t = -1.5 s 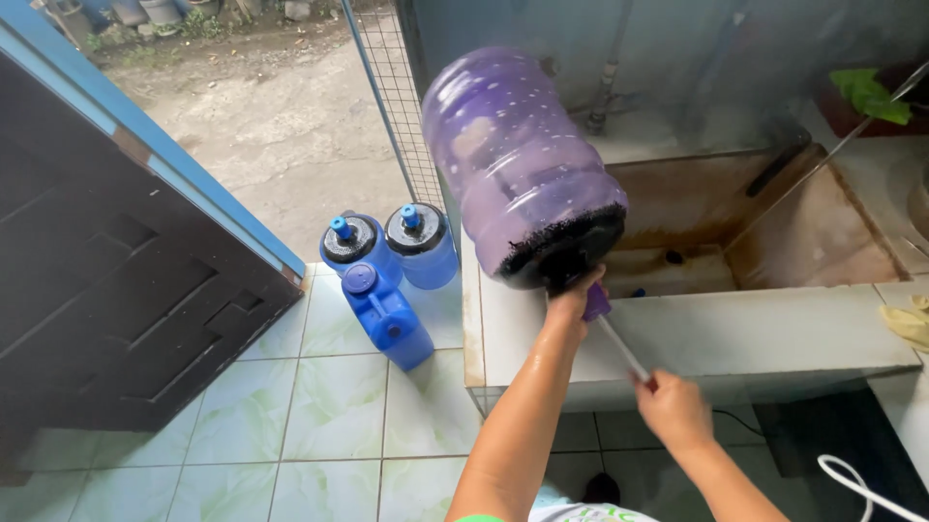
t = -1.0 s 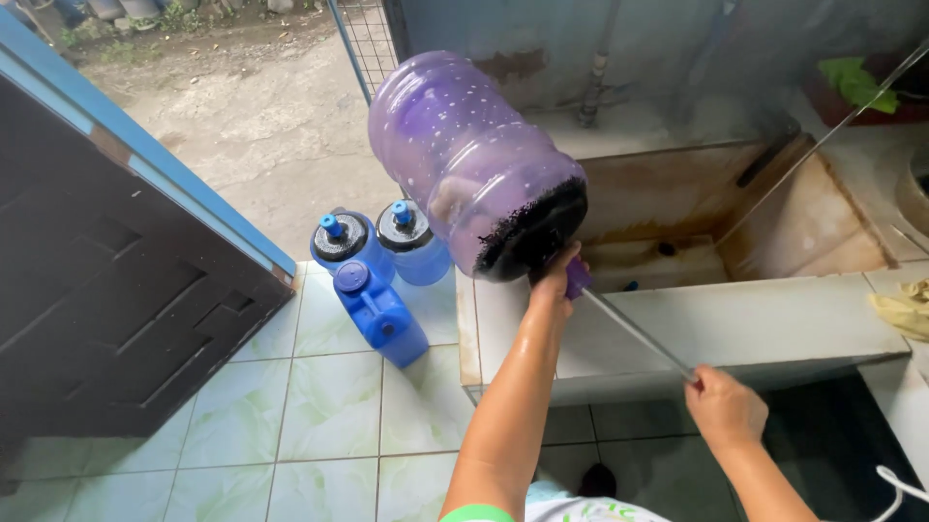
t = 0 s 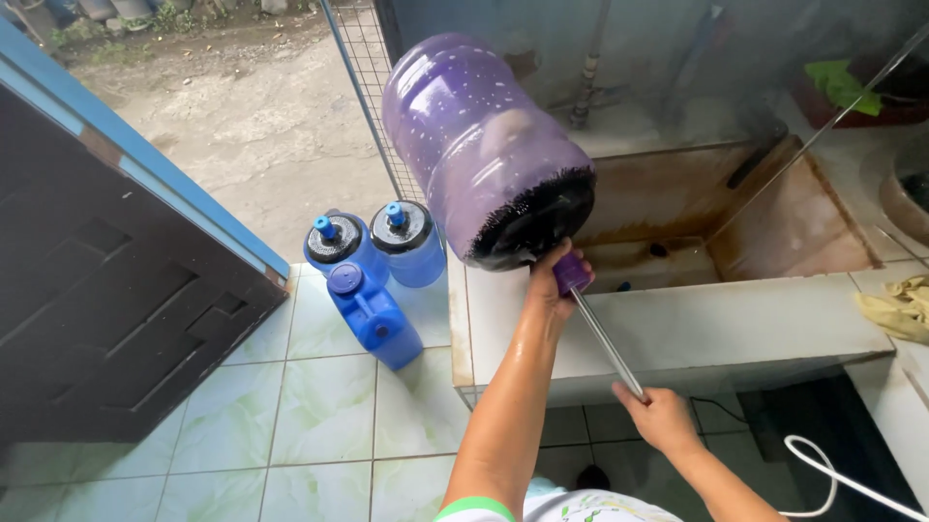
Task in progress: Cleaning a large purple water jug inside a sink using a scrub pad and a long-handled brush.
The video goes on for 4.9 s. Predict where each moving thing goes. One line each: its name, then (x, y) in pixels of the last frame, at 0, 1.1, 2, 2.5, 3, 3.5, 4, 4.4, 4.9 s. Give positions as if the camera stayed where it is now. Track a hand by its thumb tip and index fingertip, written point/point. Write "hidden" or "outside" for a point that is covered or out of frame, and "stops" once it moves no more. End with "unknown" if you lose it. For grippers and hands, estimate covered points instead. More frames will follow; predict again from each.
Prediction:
large purple water jug: (491, 155) (459, 178) (501, 171) (465, 175) (462, 178) (477, 159) (469, 180) (455, 184) (465, 184)
long-handled metal brush with red grip: (576, 296) (567, 305) (567, 301) (603, 318) (588, 312) (576, 302) (582, 316) (581, 316) (599, 318)
left hand: (564, 244)/(567, 245) (560, 251)/(558, 255) (558, 263)/(562, 264) (560, 245)/(557, 252) (553, 238)/(553, 243) (554, 249)/(559, 250) (564, 250)/(556, 249) (563, 256)/(555, 254) (571, 256)/(562, 257)
right hand: (614, 392)/(632, 419) (620, 385)/(643, 408) (592, 376)/(611, 402) (712, 387)/(717, 397) (648, 385)/(666, 402) (622, 401)/(640, 430) (630, 406)/(646, 428) (633, 396)/(650, 419) (661, 377)/(680, 397)

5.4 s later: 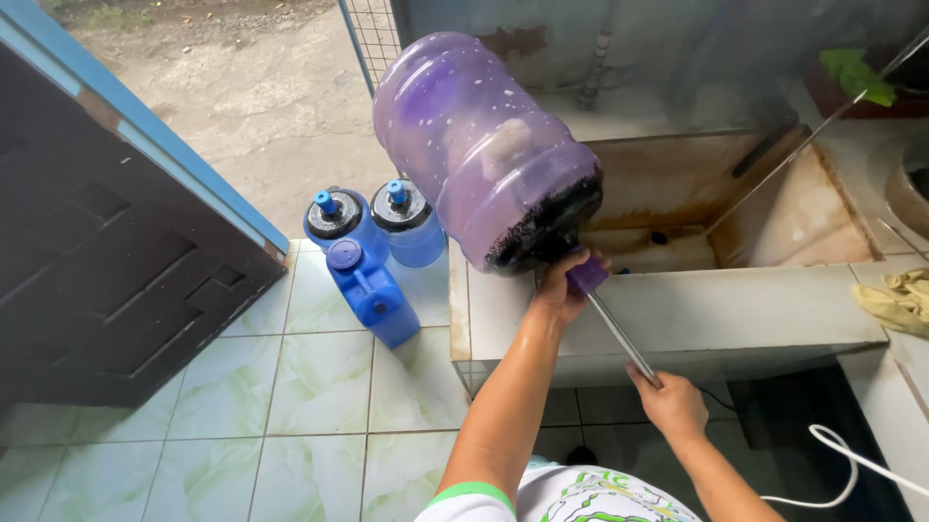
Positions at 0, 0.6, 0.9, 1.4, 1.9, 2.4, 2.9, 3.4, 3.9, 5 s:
large purple water jug: (488, 154) (484, 156) (472, 157) (453, 142) (465, 147) (470, 144) (475, 149) (492, 152) (492, 157) (477, 162)
left hand: (586, 251)/(586, 248) (572, 240)/(571, 242) (566, 238)/(568, 237) (561, 215)/(559, 219) (570, 238)/(573, 236) (566, 222)/(567, 224) (566, 229)/(569, 233) (576, 229)/(576, 231) (581, 232)/(580, 234) (562, 239)/(565, 242)
right hand: (630, 368)/(648, 390) (668, 359)/(681, 376) (648, 375)/(665, 392) (626, 383)/(632, 405) (650, 373)/(665, 385) (622, 393)/(635, 419) (623, 392)/(638, 419) (625, 391)/(643, 419) (645, 386)/(659, 396) (622, 390)/(634, 412)

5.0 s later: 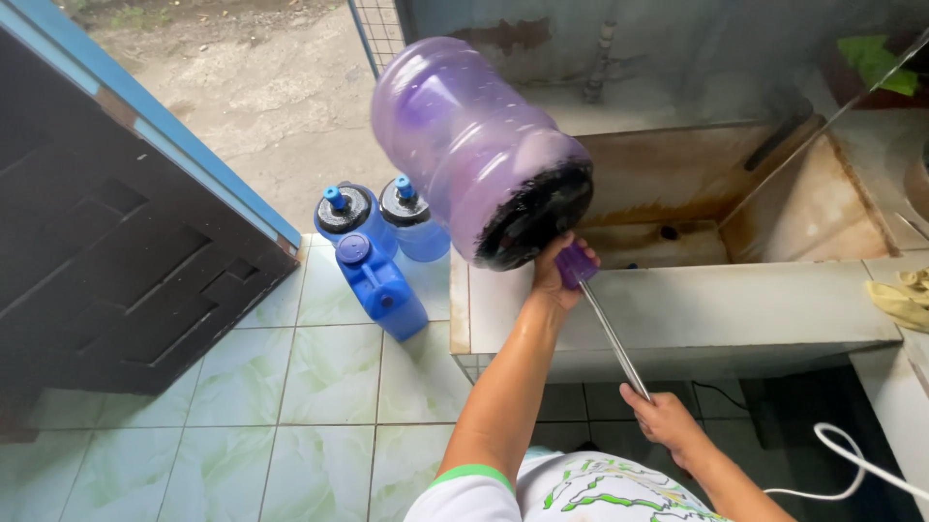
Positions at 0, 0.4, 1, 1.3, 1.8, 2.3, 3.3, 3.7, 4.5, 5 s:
large purple water jug: (483, 154) (497, 146) (500, 136) (489, 148) (480, 133) (491, 145) (510, 128) (545, 159) (543, 158) (566, 151)
long-handled metal brush with red grip: (592, 300) (591, 285) (587, 286) (648, 299) (598, 287) (619, 295) (627, 236) (607, 198) (556, 217) (625, 189)
left hand: (568, 233)/(572, 236) (582, 238)/(586, 240) (583, 224)/(582, 230) (583, 218)/(574, 222) (567, 206)/(571, 210) (560, 209)/(571, 213) (566, 168)/(574, 181) (574, 152)/(624, 171) (606, 200)/(565, 151) (633, 204)/(607, 161)
right hand: (627, 386)/(638, 408) (625, 359)/(640, 381) (608, 360)/(617, 385) (731, 338)/(736, 363) (642, 380)/(649, 398) (671, 374)/(687, 395) (660, 319)/(678, 272) (648, 272)/(726, 153) (709, 170)/(639, 139) (675, 227)/(653, 249)

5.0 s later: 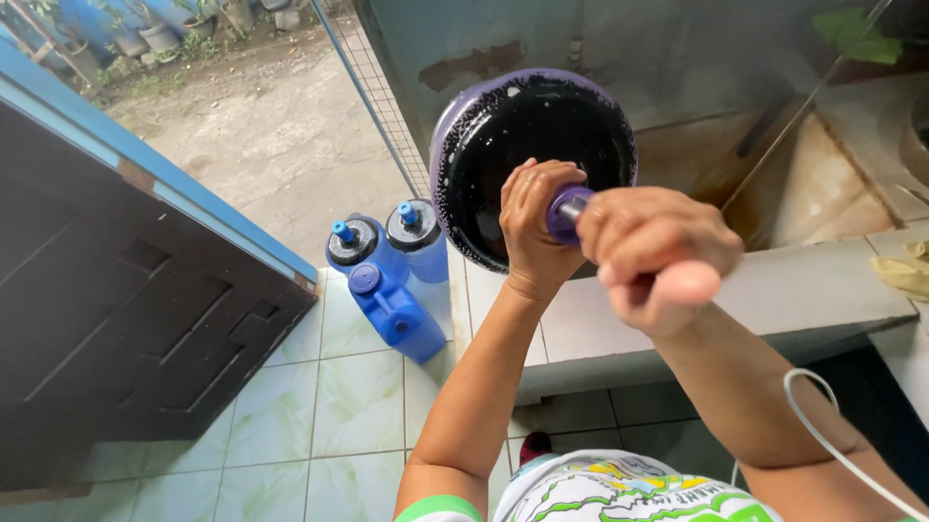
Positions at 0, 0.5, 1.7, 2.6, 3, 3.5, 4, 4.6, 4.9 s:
large purple water jug: (533, 168) (549, 152) (583, 153) (593, 180) (601, 266) (602, 225) (540, 259) (495, 284) (476, 345)
long-handled metal brush with red grip: (570, 212) (641, 200) (620, 218) (628, 298) (622, 339) (561, 413) (510, 360) (429, 435) (432, 422)
left hand: (607, 211)/(574, 173) (684, 216)/(690, 191) (660, 299)/(675, 293) (641, 352)/(668, 338) (587, 422)/(611, 419) (617, 343)/(614, 362) (522, 400)/(529, 417) (476, 391)/(481, 402) (441, 468)/(454, 472)
right hand: (616, 247)/(612, 264) (816, 175)/(796, 198) (674, 334)/(702, 333) (651, 471)/(663, 501) (573, 471)/(581, 504) outside (434, 441)/(445, 464) outside (358, 497)/outside

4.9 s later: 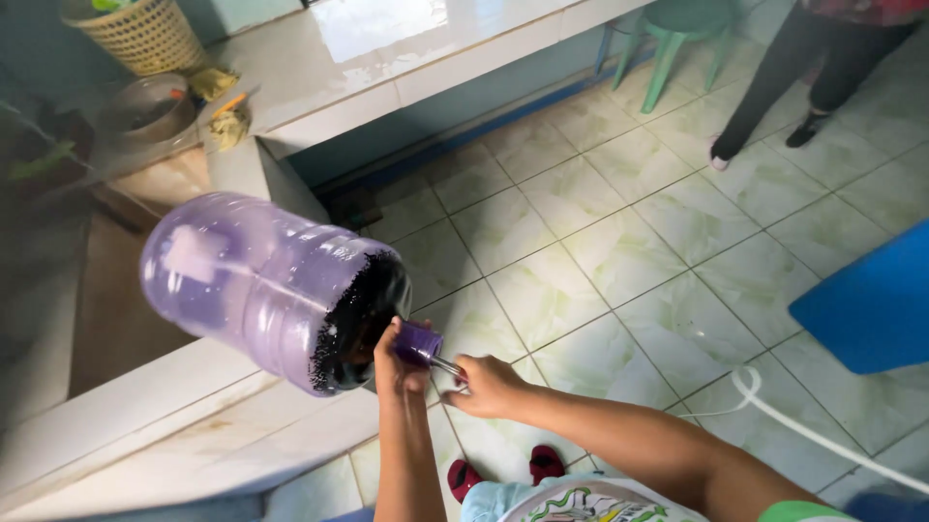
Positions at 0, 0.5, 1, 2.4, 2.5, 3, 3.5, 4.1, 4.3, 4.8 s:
large purple water jug: (276, 293) (284, 289) (279, 285) (286, 286) (290, 289) (264, 297) (242, 314) (207, 335) (205, 337) (220, 311)
long-handled metal brush with red grip: (351, 323) (399, 350) (416, 366) (413, 364) (389, 353) (425, 362) (404, 375) (406, 373) (405, 370) (403, 362)
left hand: (395, 320)/(402, 320) (400, 334)/(405, 337) (378, 335)/(387, 343) (394, 329)/(397, 335) (390, 326)/(399, 334) (373, 317)/(380, 323) (353, 328)/(361, 332) (317, 341)/(331, 340) (317, 334)/(329, 336) (332, 321)/(340, 327)
right hand: (447, 399)/(468, 383) (479, 426)/(493, 421) (497, 456)/(517, 452) (470, 434)/(492, 447) (445, 411)/(465, 429) (494, 428)/(524, 439) (481, 419)/(514, 431) (494, 425)/(529, 436) (494, 415)/(528, 429) (492, 412)/(520, 423)

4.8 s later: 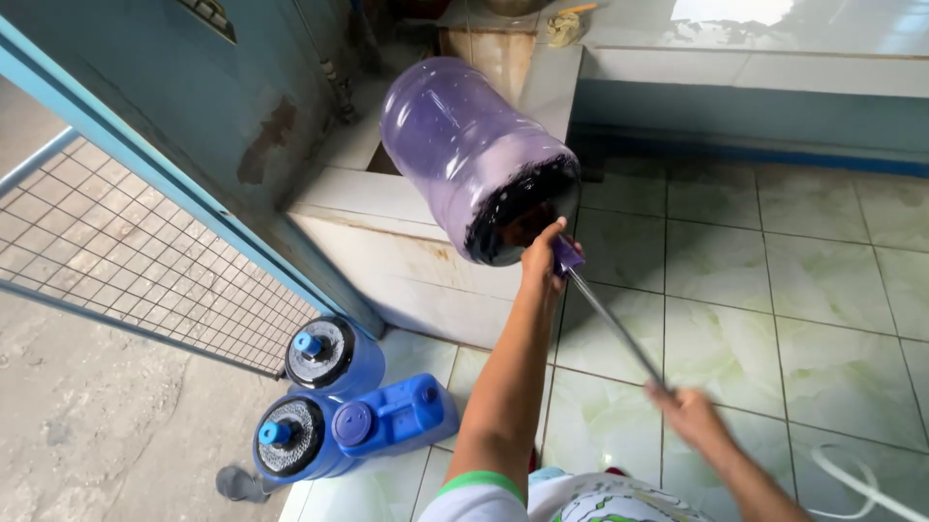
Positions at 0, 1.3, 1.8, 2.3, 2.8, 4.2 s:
large purple water jug: (480, 162) (496, 154) (484, 169) (502, 173) (437, 155) (449, 108)
long-handled metal brush with red grip: (588, 293) (592, 290) (602, 285) (584, 268) (583, 286) (591, 35)
left hand: (562, 221)/(562, 231) (557, 220)/(560, 232) (572, 229)/(569, 239) (595, 253)/(595, 261) (507, 181)/(512, 188) (444, 47)/(458, 47)
right hand: (649, 389)/(669, 416) (644, 385)/(662, 415) (663, 344)/(689, 370) (636, 356)/(660, 365) (639, 397)/(625, 399) (595, 98)/(594, 112)

